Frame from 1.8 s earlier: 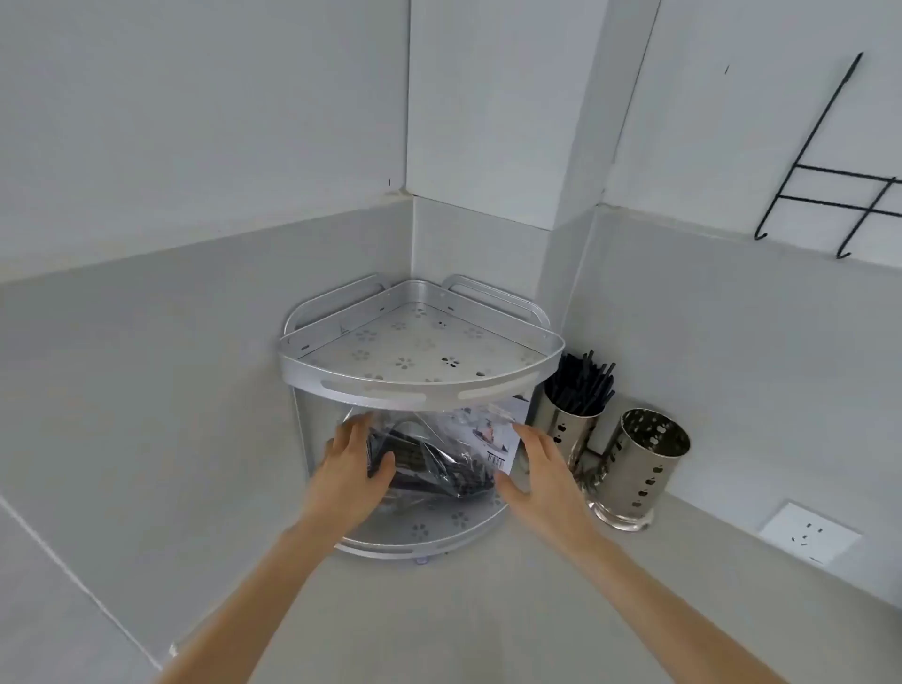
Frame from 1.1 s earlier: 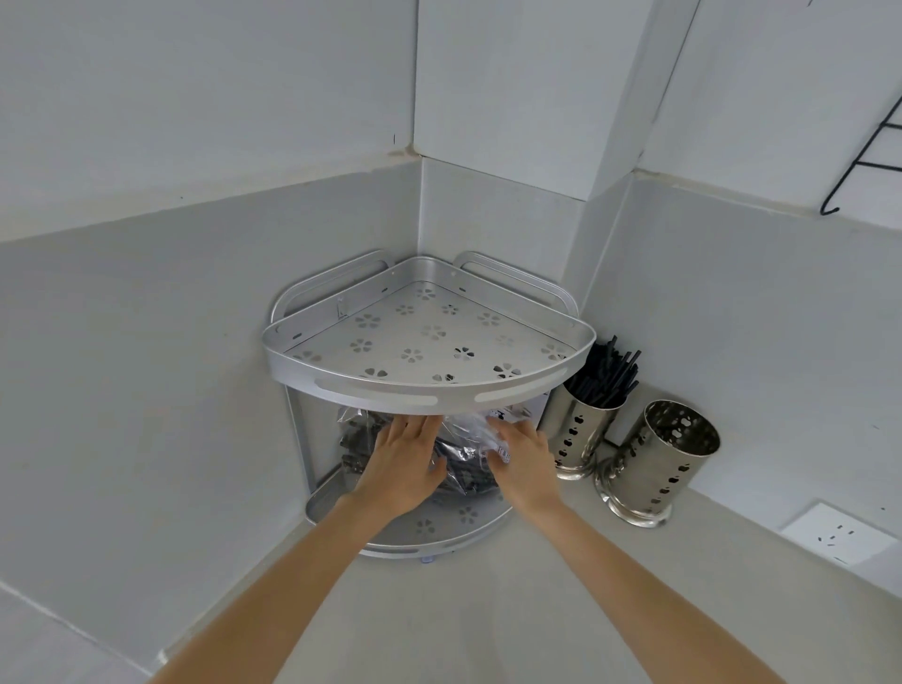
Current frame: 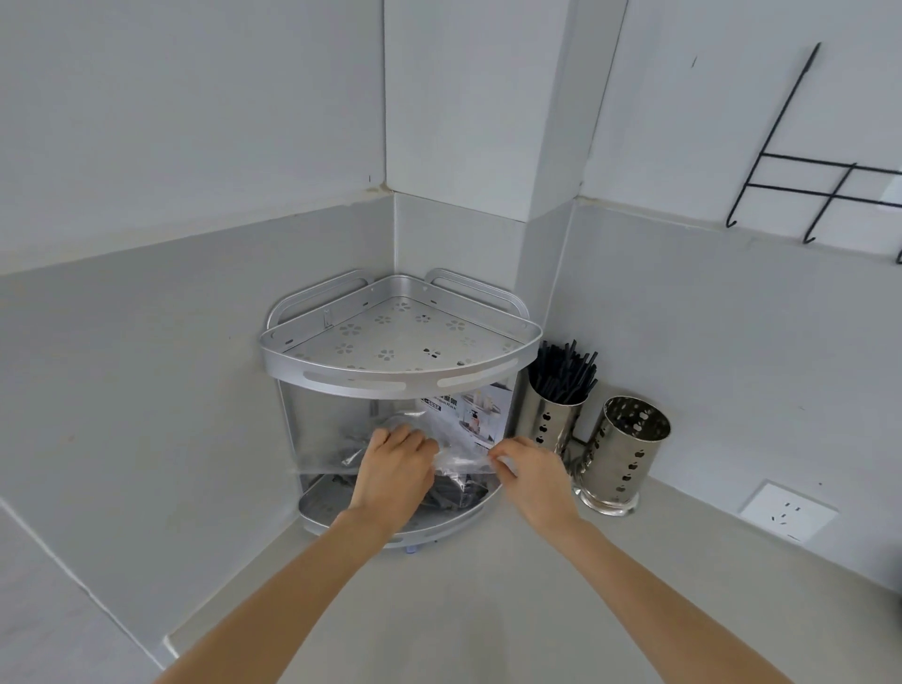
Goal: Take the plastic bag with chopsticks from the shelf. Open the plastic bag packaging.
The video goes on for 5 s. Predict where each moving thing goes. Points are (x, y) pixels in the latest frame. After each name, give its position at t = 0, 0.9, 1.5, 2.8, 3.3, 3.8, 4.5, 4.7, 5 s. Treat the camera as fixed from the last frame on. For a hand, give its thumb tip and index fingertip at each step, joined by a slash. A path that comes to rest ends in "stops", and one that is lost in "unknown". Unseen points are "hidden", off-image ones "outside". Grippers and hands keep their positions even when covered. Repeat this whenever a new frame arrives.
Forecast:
clear plastic bag: (434, 457) (563, 458) (643, 520) (706, 613) (707, 611) (717, 586) (720, 582) (720, 581) (717, 574)
bunch of black chopsticks: (440, 488) (523, 502) (632, 554) (716, 669) (711, 672) (703, 635) (696, 643) (696, 642) (694, 633)
left hand: (420, 502)/(429, 481) (592, 397)/(586, 398) (687, 448)/(673, 450) (714, 489)/(737, 459) (706, 470)/(722, 488) (670, 484)/(695, 486) (682, 512)/(699, 513) (681, 515)/(707, 516) (664, 493)/(685, 504)
right hand: (493, 459)/(487, 457) (692, 404)/(678, 401) (783, 486)/(758, 477) (722, 492)/(738, 468) (744, 482)/(742, 481) (712, 493)/(724, 451) (702, 511)/(713, 491) (697, 516)/(703, 489) (736, 502)/(725, 497)

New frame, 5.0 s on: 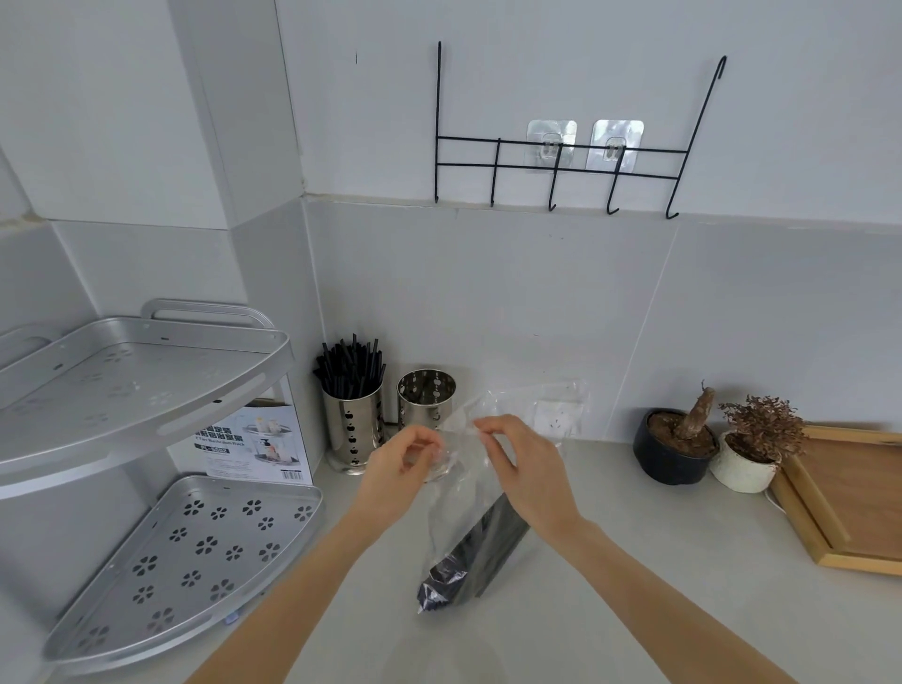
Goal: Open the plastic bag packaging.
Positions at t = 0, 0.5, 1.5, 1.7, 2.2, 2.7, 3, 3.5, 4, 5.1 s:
clear plastic bag: (482, 496) (472, 485) (470, 481) (469, 480) (474, 469) (479, 464) (483, 460) (480, 456) (465, 457) (473, 434)
bunch of black chopsticks: (475, 554) (468, 529) (466, 533) (463, 537) (457, 537) (463, 536) (462, 529) (461, 522) (457, 514) (478, 519)
left hand: (433, 447)/(445, 450) (438, 428)/(436, 406) (407, 407)/(429, 409) (409, 406)/(425, 409) (422, 390)/(436, 397) (415, 385)/(422, 387) (423, 419)/(412, 410) (410, 439)/(410, 458) (396, 429)/(406, 451) (441, 531)/(431, 474)
right hand: (479, 431)/(476, 430) (476, 406)/(473, 409) (530, 423)/(526, 428) (536, 405)/(534, 409) (546, 370)/(551, 378) (578, 364)/(577, 352) (588, 397)/(602, 378) (578, 434)/(557, 445) (558, 454)/(547, 451) (543, 460)/(535, 471)

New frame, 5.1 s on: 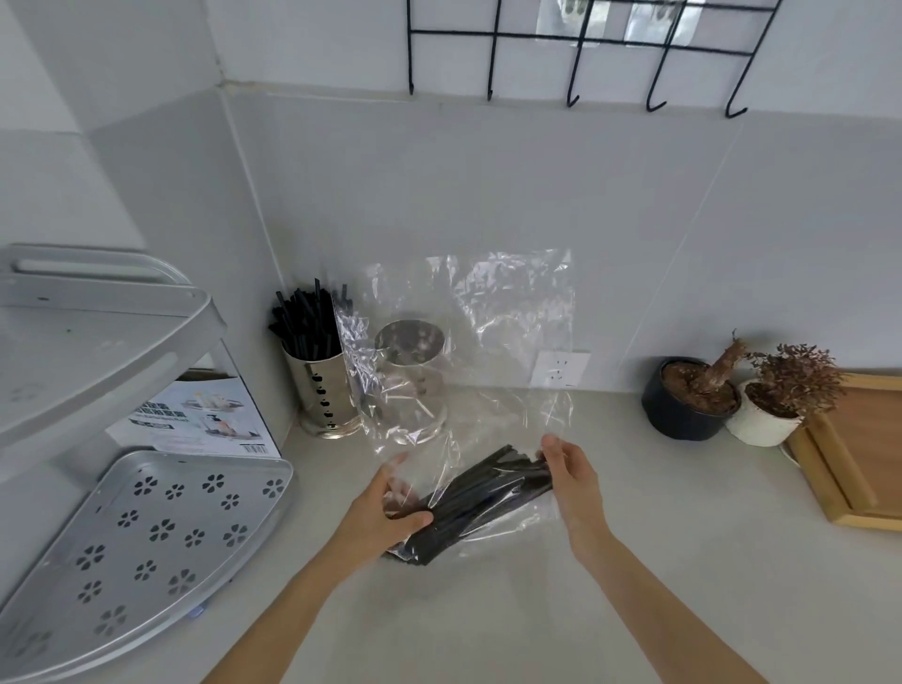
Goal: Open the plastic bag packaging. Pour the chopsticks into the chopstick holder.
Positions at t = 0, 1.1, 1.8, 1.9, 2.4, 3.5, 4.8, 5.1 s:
clear plastic bag: (465, 402) (491, 307) (471, 302) (470, 310) (455, 336) (452, 307) (505, 246) (505, 212)
bunch of black chopsticks: (472, 502) (542, 414) (525, 407) (522, 412) (479, 422) (446, 397) (541, 312) (552, 283)
left hand: (429, 516)/(416, 450) (474, 435)/(467, 405) (460, 438)/(465, 386) (464, 442)/(471, 390) (469, 463)/(489, 419) (462, 388)/(481, 377) (467, 319)/(480, 320) (482, 305)/(493, 306)
right hand: (549, 433)/(539, 443) (630, 371)/(652, 395) (625, 325)/(645, 341) (611, 328)/(646, 346) (623, 298)/(633, 295) (627, 388)/(569, 343) (586, 297)/(586, 286) (599, 258)/(595, 246)

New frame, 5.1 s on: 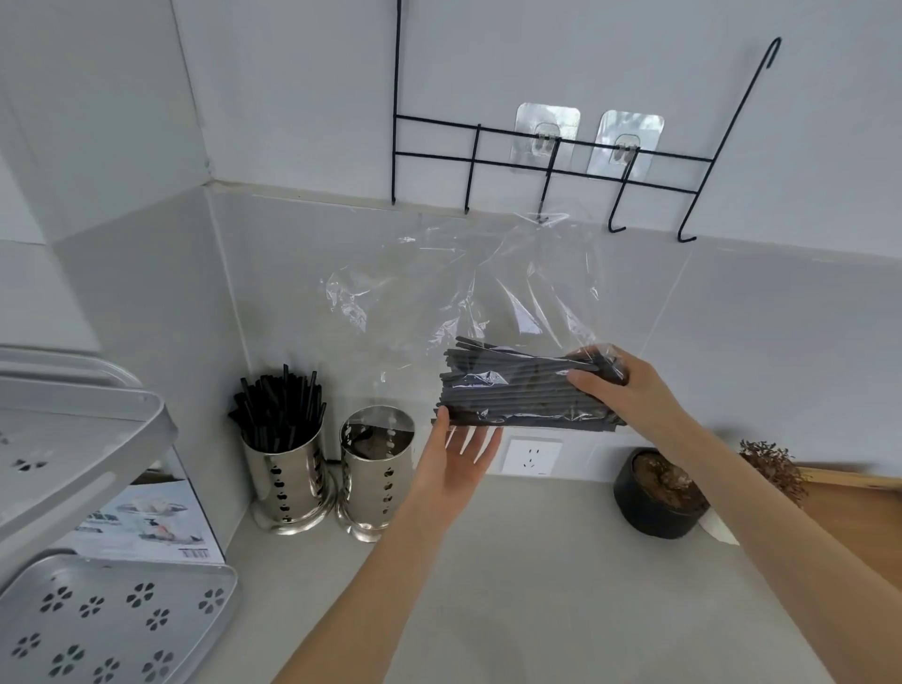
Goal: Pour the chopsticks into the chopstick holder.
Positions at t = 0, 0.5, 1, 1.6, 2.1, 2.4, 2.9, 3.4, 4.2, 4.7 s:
clear plastic bag: (479, 317) (469, 312) (469, 301) (451, 299) (445, 300) (446, 300) (450, 302) (439, 307) (425, 304) (422, 298)
bunch of black chopsticks: (524, 388) (530, 378) (532, 361) (521, 354) (498, 372) (475, 383) (465, 387) (434, 403) (408, 406) (402, 403)
left hand: (454, 405)/(466, 408) (467, 408)/(478, 408) (470, 391)/(484, 401) (455, 383)/(476, 387) (453, 386)/(473, 387) (447, 387)/(464, 388) (445, 386)/(467, 383) (439, 393)/(452, 393) (421, 395)/(431, 388) (424, 395)/(457, 407)
right hand: (569, 368)/(565, 356) (562, 351)/(557, 341) (558, 328)/(557, 318) (554, 284)/(546, 304) (549, 294)/(544, 304) (545, 288)/(539, 301) (547, 277)/(536, 285) (529, 286)/(523, 287) (551, 329)/(542, 305) (460, 367)/(454, 345)

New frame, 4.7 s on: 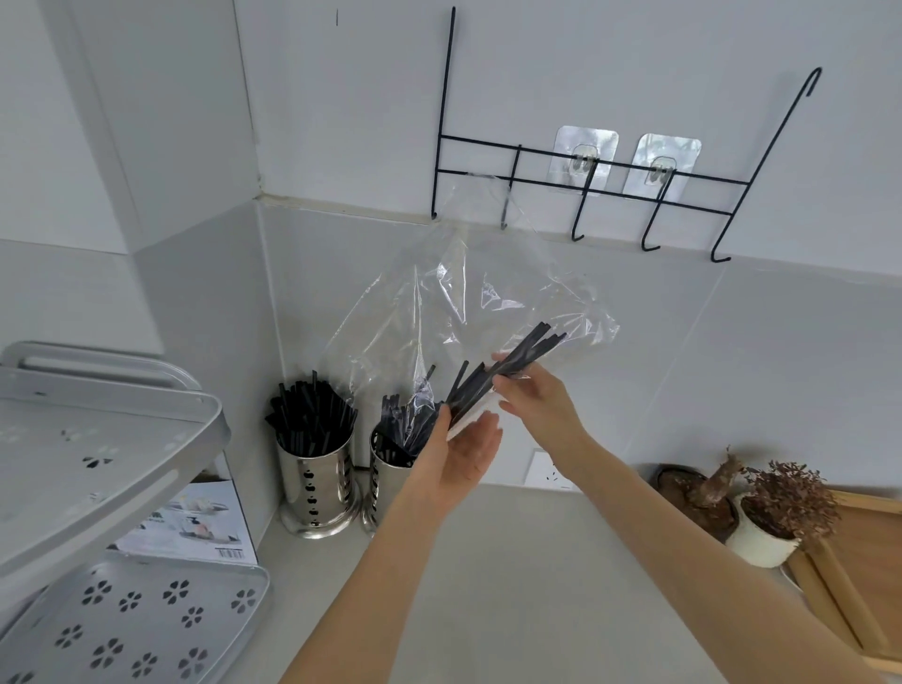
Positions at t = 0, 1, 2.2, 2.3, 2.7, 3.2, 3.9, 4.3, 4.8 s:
clear plastic bag: (458, 310) (454, 308) (408, 304) (403, 306) (399, 294) (412, 262) (417, 233) (415, 239) (415, 265)
bunch of black chopsticks: (437, 412) (428, 414) (415, 415) (409, 432) stops
left hand: (457, 405)/(488, 418) (343, 317)/(347, 312) (272, 349)/(280, 344) (267, 350)/(276, 346) (261, 338)/(270, 333) (258, 307)/(266, 300) (247, 274)/(260, 265) (253, 287)/(268, 275) (316, 387)/(317, 364)
right hand: (495, 378)/(489, 357) (502, 375)/(494, 364) (480, 337)/(477, 338) (480, 331)/(474, 334) (486, 322)/(473, 328) (501, 299)/(489, 304) (522, 267)/(507, 269) (533, 265)/(515, 279) (526, 270)/(511, 281)

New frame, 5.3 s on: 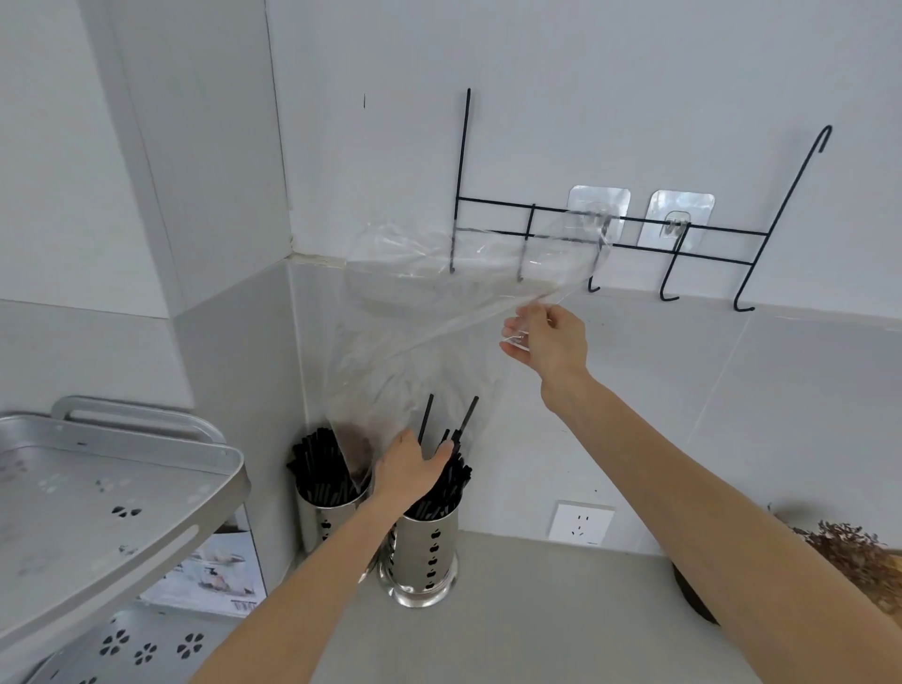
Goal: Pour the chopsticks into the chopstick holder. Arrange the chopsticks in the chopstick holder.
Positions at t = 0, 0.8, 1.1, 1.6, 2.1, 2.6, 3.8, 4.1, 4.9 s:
clear plastic bag: (440, 331) (435, 322) (438, 326) (439, 331) (441, 325) (469, 308) outside outside outside
single black chopstick: (467, 419) (463, 413) (464, 413) (448, 427) (452, 440) stops
left hand: (454, 440)/(424, 445) (440, 436)/(436, 452) (449, 437)/(443, 421) (448, 433)/(447, 437) (459, 440)/(449, 423) (446, 402)/(446, 392) outside outside outside
right hand: (533, 307)/(515, 312) (524, 297)/(507, 305) (525, 299)/(510, 308) (527, 307)/(510, 313) (535, 293)/(517, 301) (583, 280)/(559, 289) (534, 674)/outside outside outside

